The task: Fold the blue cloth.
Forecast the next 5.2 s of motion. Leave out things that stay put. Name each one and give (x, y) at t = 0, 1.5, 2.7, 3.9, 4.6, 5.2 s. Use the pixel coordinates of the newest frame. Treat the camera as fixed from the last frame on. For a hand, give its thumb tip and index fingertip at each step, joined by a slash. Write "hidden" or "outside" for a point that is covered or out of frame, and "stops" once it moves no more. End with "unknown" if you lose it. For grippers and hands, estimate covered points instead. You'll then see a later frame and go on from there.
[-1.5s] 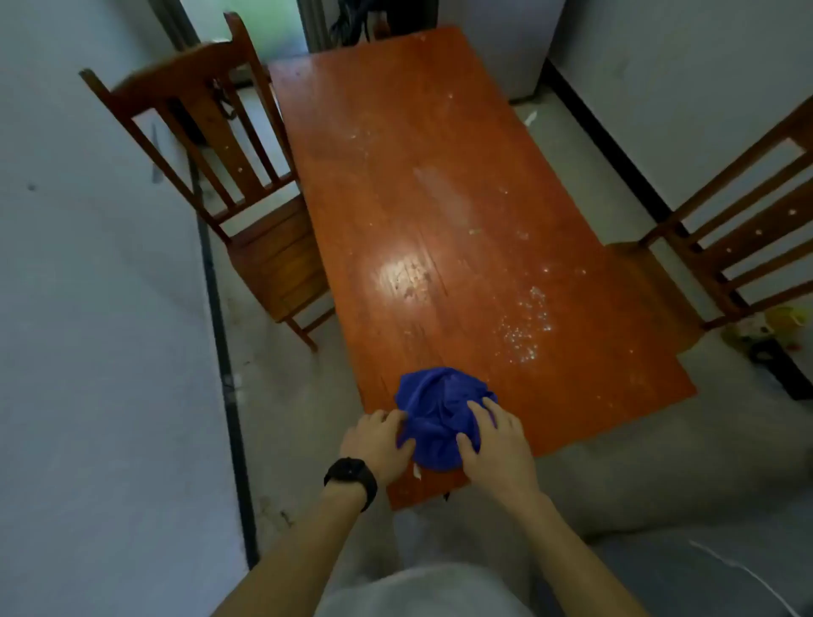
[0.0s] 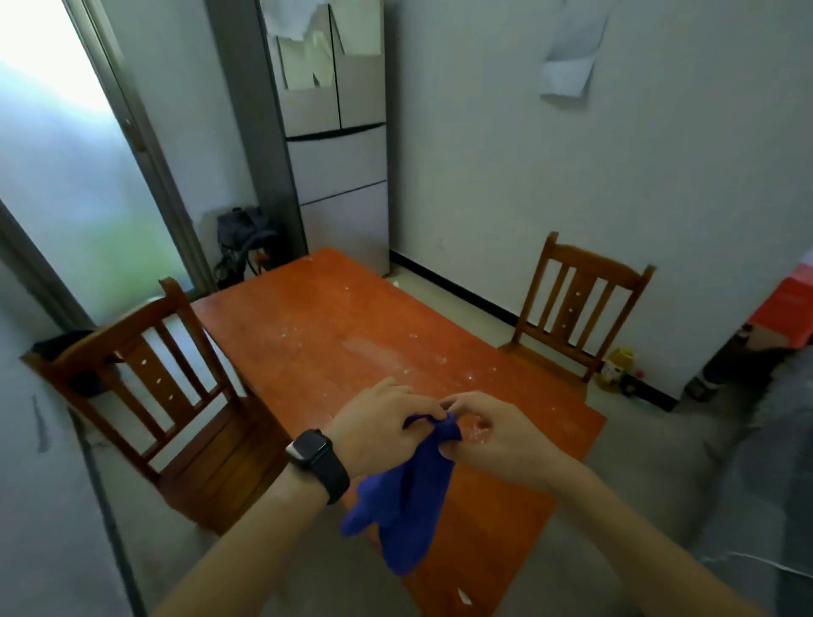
blue cloth: (409, 494) (527, 475) (523, 527) (506, 517) (512, 541) (520, 517)
left hand: (429, 414)/(449, 408) (407, 460)/(409, 459) (532, 509)/(521, 475) (463, 459)/(463, 461) (455, 476)/(452, 471) (462, 464)/(458, 462)
right hand: (441, 444)/(432, 413) (584, 419)/(588, 417) (559, 541)/(522, 491) (536, 502)/(535, 495) (563, 560)/(557, 565) (553, 493)/(547, 487)

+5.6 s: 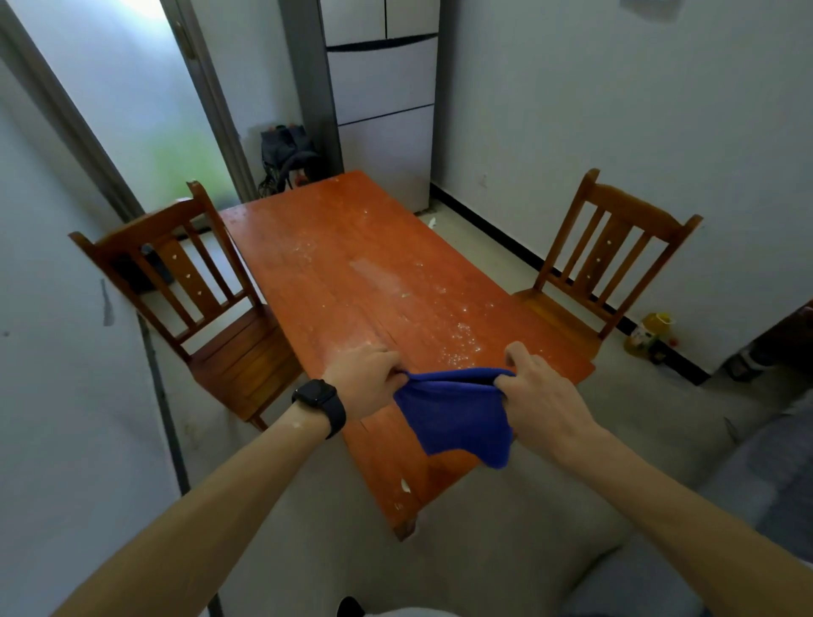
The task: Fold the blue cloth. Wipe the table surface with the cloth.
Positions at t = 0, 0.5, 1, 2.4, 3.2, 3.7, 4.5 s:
blue cloth: (457, 411) (462, 414) (441, 438) (408, 466) (411, 453) (409, 447) (550, 323)
left hand: (407, 365)/(408, 364) (410, 366)/(412, 365) (377, 422)/(385, 412) (384, 456)/(380, 437) (358, 496)/(372, 473) (359, 476)/(365, 447) (471, 409)/(435, 388)
right hand: (494, 395)/(496, 393) (504, 395)/(507, 386) (499, 426)/(485, 408) (431, 448)/(437, 420) (441, 477)/(437, 463) (391, 468)/(381, 435) (556, 328)/(558, 316)

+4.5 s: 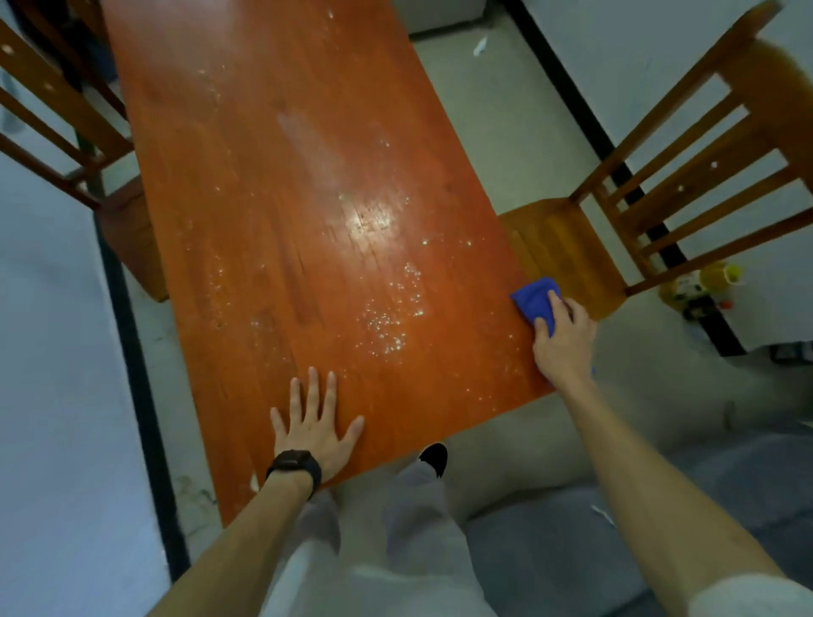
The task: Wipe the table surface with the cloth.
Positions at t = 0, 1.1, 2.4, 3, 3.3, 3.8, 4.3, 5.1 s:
blue cloth: (540, 305) (419, 367) (294, 431) (252, 425) (235, 525) (254, 466) (473, 251) (438, 258)
left hand: (365, 415)/(327, 371) (369, 412)/(329, 370) (194, 447)/(193, 394) (197, 448)/(198, 396) (200, 445)/(196, 396) (203, 438)/(204, 391) (292, 372)/(236, 337) (278, 396)/(216, 356)
right hand: (543, 317)/(558, 295) (444, 386)/(425, 351) (308, 449)/(300, 406) (275, 445)/(255, 412) (241, 532)/(217, 509) (277, 488)/(251, 462) (479, 263)/(483, 229) (439, 282)/(447, 251)

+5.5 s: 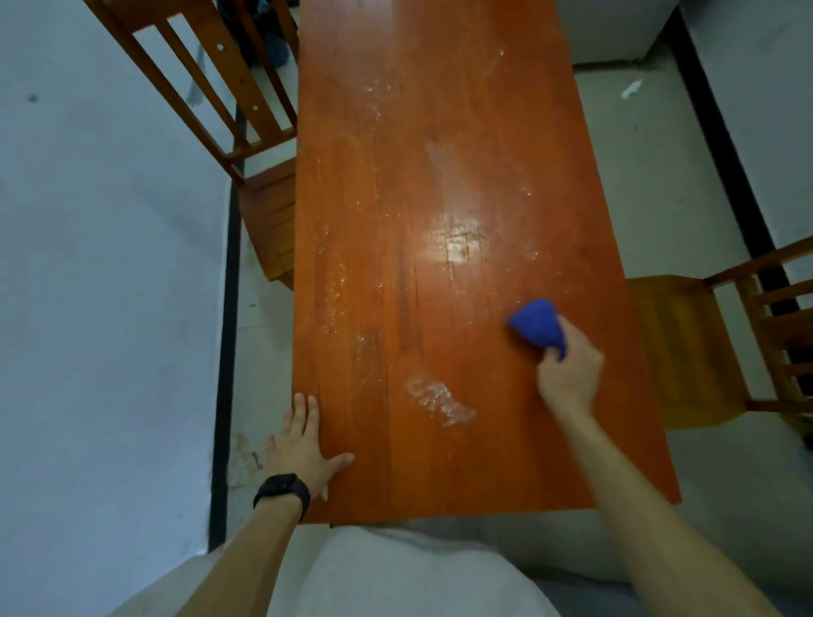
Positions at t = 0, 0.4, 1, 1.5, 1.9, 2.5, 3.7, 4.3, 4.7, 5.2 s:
blue cloth: (540, 329) (390, 400) (375, 388) (348, 410) (265, 481) (282, 549) (470, 452) (454, 379) (402, 310) (620, 286)
left hand: (356, 447)/(307, 392) (335, 449)/(299, 395) (263, 437)/(291, 398) (257, 435)/(297, 401) (256, 383)/(298, 354) (261, 422)/(303, 391) (271, 368)/(310, 341) (275, 302)/(310, 293) (352, 249)/(384, 233) (404, 238)/(422, 206)
right hand: (555, 352)/(560, 320) (410, 414)/(406, 377) (381, 402)/(392, 376) (355, 431)/(360, 398) (280, 488)/(267, 460) (302, 553)/(281, 534) (454, 466)/(491, 464) (431, 399)/(466, 393) (395, 333)/(418, 314) (587, 303)/(626, 293)

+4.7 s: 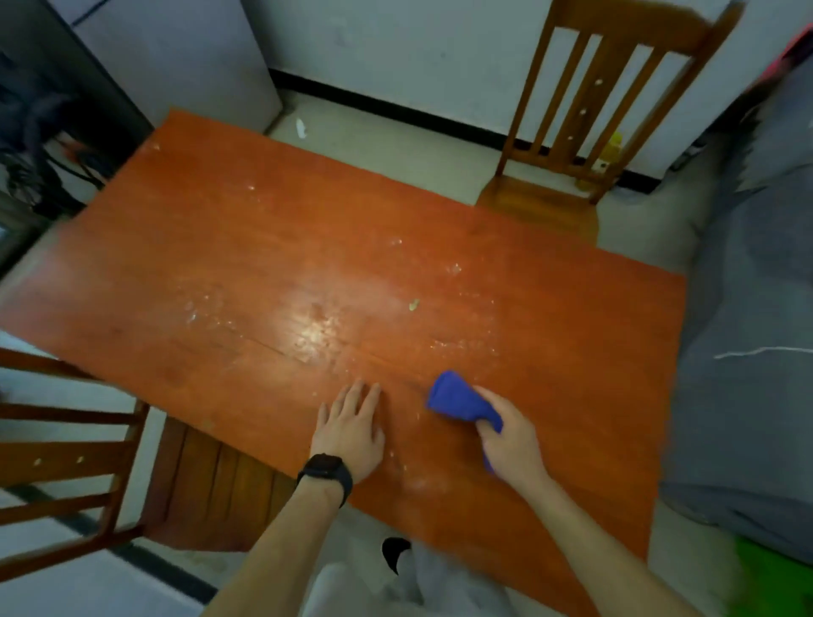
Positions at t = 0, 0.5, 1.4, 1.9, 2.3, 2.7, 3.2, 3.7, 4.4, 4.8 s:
blue cloth: (462, 402) (521, 222) (459, 272) (455, 322) (421, 391) (434, 334) (427, 401) (400, 446) (411, 559) (364, 487)
left hand: (379, 422)/(377, 379) (388, 364)/(366, 330) (387, 373)/(364, 333) (388, 374)/(365, 332) (377, 378)/(361, 337) (311, 457)/(290, 414) (298, 471)/(288, 427) (290, 508)/(284, 448) (286, 517)/(289, 447) (283, 519)/(289, 449)
right hand: (484, 421)/(474, 389) (522, 251)/(529, 221) (488, 270)/(464, 258) (485, 327)/(463, 302) (450, 385)/(419, 373) (459, 357)/(446, 329) (452, 434)/(440, 399) (426, 487)/(407, 447) (442, 564)/(407, 537) (372, 536)/(374, 479)

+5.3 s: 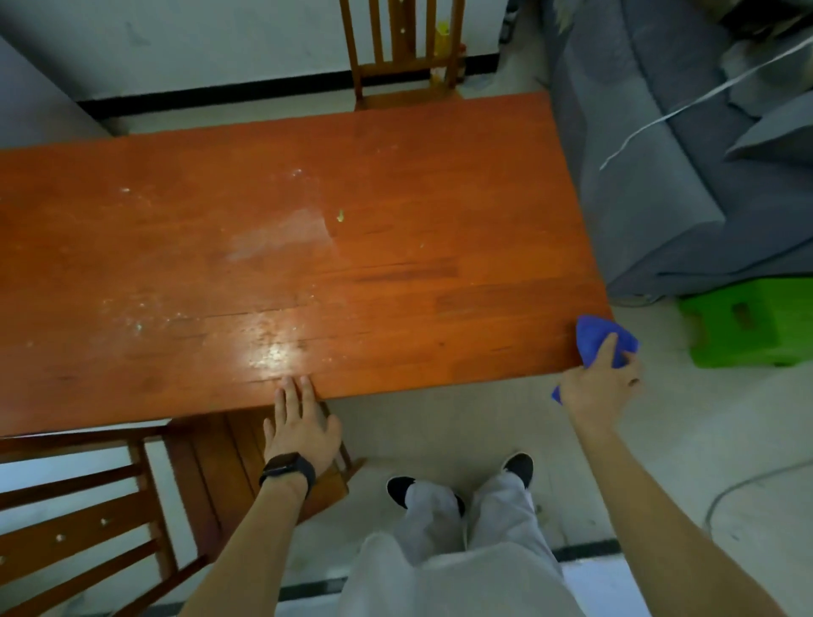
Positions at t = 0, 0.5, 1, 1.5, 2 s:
blue cloth: (602, 345) (643, 360) (493, 337) (400, 240) (389, 102)
left hand: (335, 411)/(304, 375) (368, 404)/(348, 375) (358, 403)/(344, 370) (304, 342)/(285, 321) (270, 292)/(233, 279)
right hand: (582, 372)/(612, 340) (627, 385)/(665, 351) (518, 377)/(498, 327) (424, 253)/(404, 225) (395, 124)/(397, 94)

